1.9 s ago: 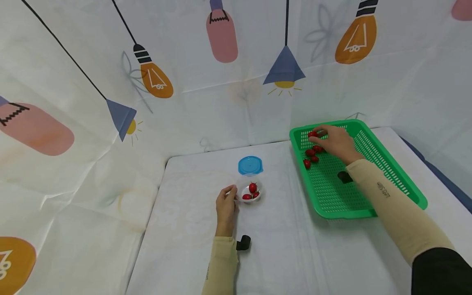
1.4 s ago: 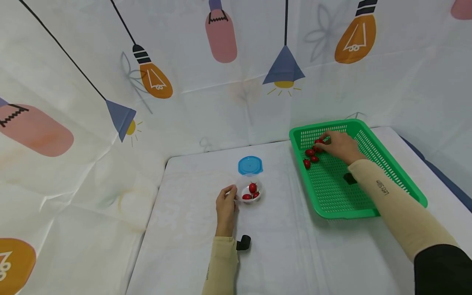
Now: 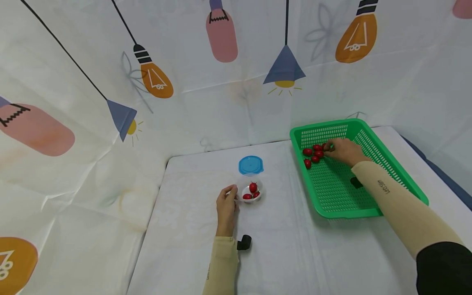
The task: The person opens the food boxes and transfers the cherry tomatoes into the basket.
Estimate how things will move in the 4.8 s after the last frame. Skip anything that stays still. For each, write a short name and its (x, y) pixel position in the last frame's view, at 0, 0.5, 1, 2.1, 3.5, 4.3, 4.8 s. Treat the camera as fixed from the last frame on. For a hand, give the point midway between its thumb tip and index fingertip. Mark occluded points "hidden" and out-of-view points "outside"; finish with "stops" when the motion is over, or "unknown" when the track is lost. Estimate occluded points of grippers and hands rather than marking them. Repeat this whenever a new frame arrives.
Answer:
right hand: (329, 153) (328, 151) (322, 148) (303, 141) (274, 146) (260, 161) (254, 175)

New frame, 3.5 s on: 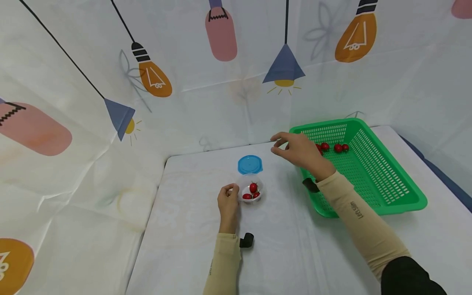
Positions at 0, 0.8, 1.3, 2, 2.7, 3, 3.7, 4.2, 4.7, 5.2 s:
right hand: (274, 146) (260, 161) (254, 175) (251, 187) (250, 193) (250, 193) (250, 193) (250, 191) (248, 190) (247, 186)

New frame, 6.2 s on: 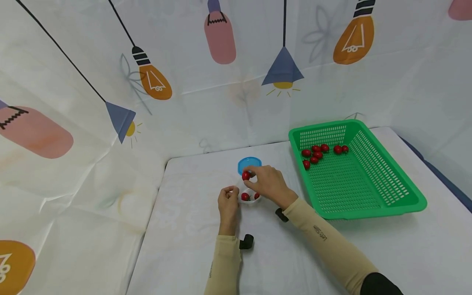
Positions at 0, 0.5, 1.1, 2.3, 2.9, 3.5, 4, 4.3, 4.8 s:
red cherry tomato: (246, 176) (247, 170) (248, 162) (288, 153) (312, 151) (325, 150) (328, 153) (328, 156) (328, 158)
right hand: (245, 178) (246, 173) (247, 164) (288, 154) (313, 153) (326, 152) (330, 155) (330, 157) (330, 160)

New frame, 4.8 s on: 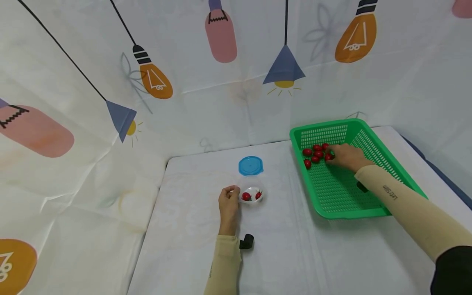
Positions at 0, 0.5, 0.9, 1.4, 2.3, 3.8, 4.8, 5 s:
right hand: (331, 159) (331, 159) (331, 159) (331, 158) (323, 150) (280, 156) (254, 181) (250, 185)

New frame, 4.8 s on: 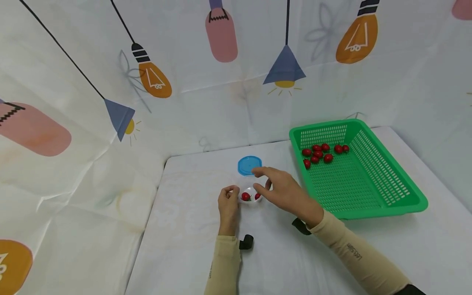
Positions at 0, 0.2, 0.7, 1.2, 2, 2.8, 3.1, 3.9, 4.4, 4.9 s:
red cherry tomato: (246, 197) (246, 197) (246, 197) (246, 197) (246, 196) (246, 196) (246, 195) (246, 191) (245, 188) (245, 181)
right hand: (254, 182) (250, 185) (245, 187) (244, 193) (244, 198) (246, 199) (245, 198) (245, 195) (244, 192) (244, 185)

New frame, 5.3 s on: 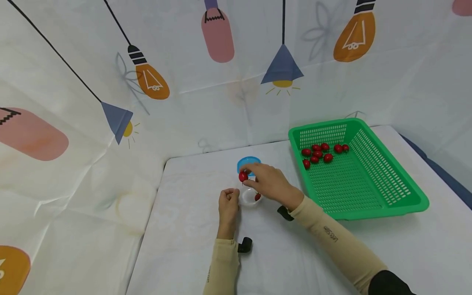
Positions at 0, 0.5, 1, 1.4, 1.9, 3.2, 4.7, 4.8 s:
red cherry tomato: (243, 176) (251, 162) (266, 147) (279, 141) (300, 135) (336, 145) (338, 157) (338, 157)
right hand: (243, 179) (251, 163) (265, 149) (279, 143) (301, 136) (337, 147) (343, 157) (343, 157)

